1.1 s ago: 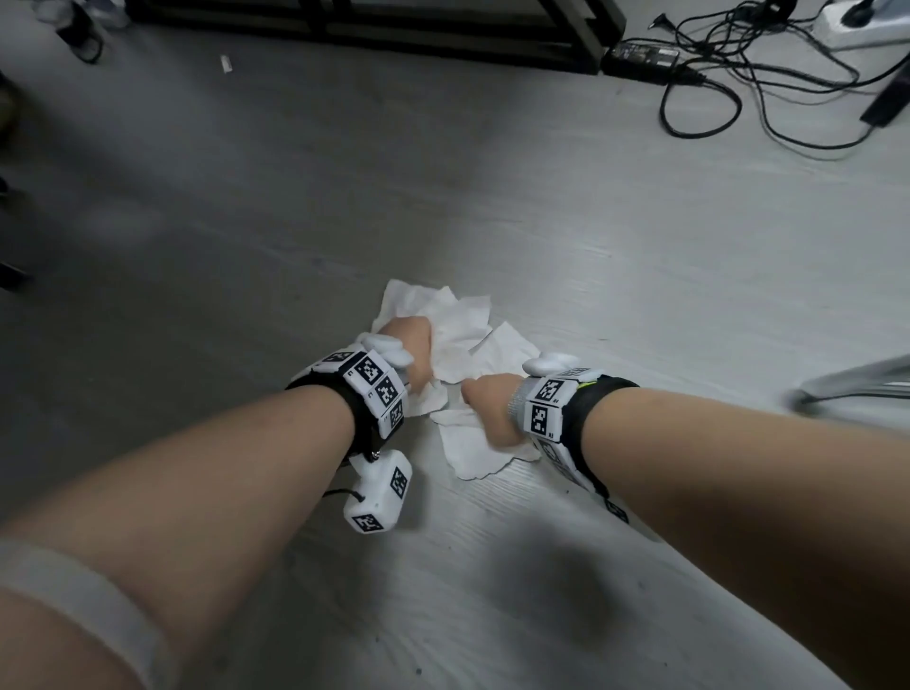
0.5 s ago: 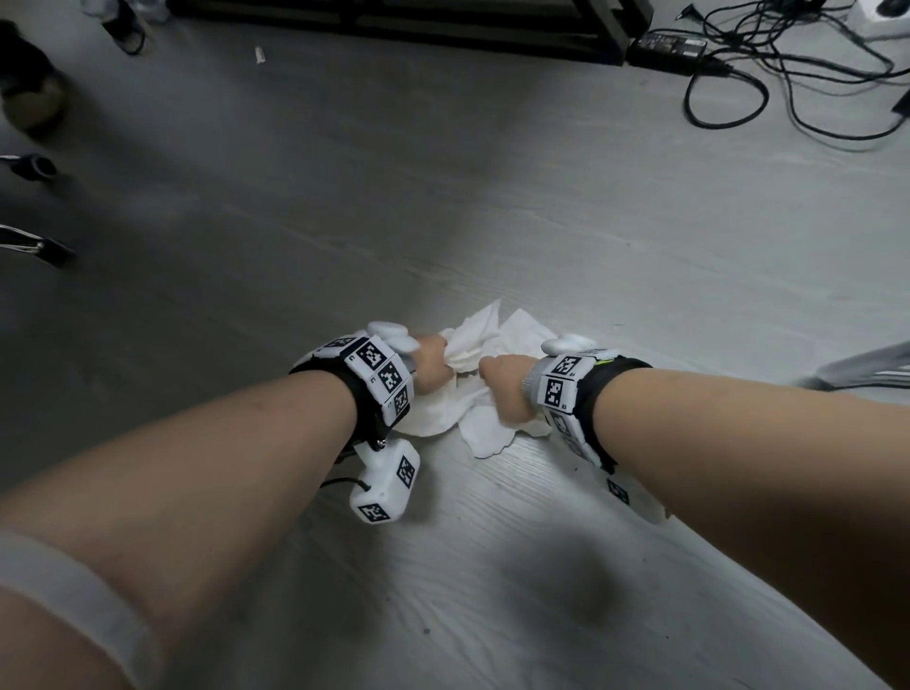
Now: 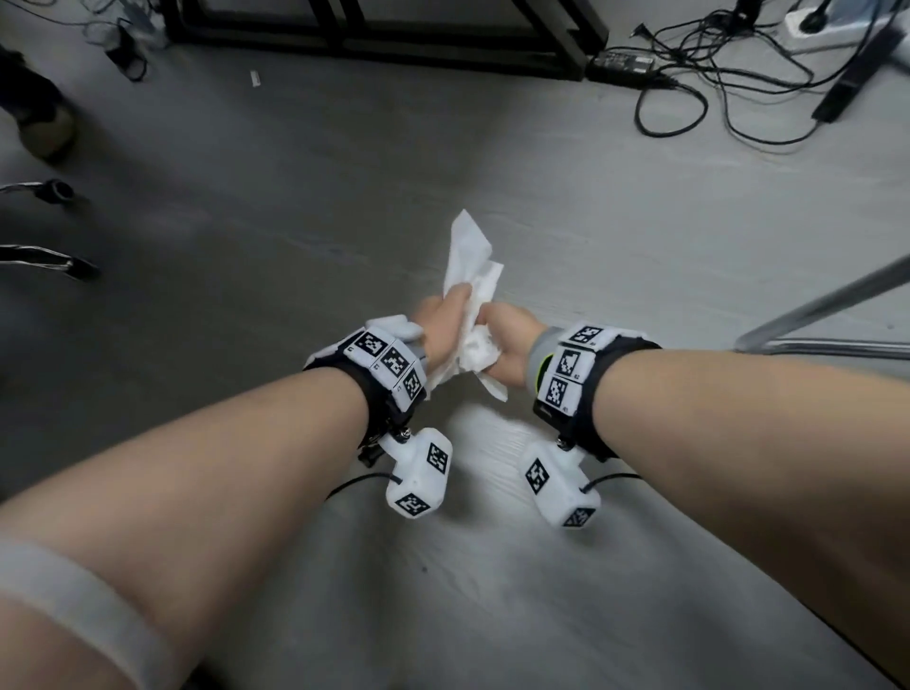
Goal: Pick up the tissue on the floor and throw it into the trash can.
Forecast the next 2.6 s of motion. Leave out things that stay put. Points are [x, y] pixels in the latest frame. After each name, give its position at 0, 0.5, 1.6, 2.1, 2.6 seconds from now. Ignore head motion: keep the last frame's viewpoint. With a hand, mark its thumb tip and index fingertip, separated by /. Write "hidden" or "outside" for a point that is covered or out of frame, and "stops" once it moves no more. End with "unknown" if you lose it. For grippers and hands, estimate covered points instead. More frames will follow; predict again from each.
white paper tissues: [471, 320] [686, 372] hidden hidden hidden
left hand: [458, 289]/[465, 318] [675, 335]/[656, 353] unknown
right hand: [461, 334]/[452, 327] [724, 263]/[673, 305] unknown

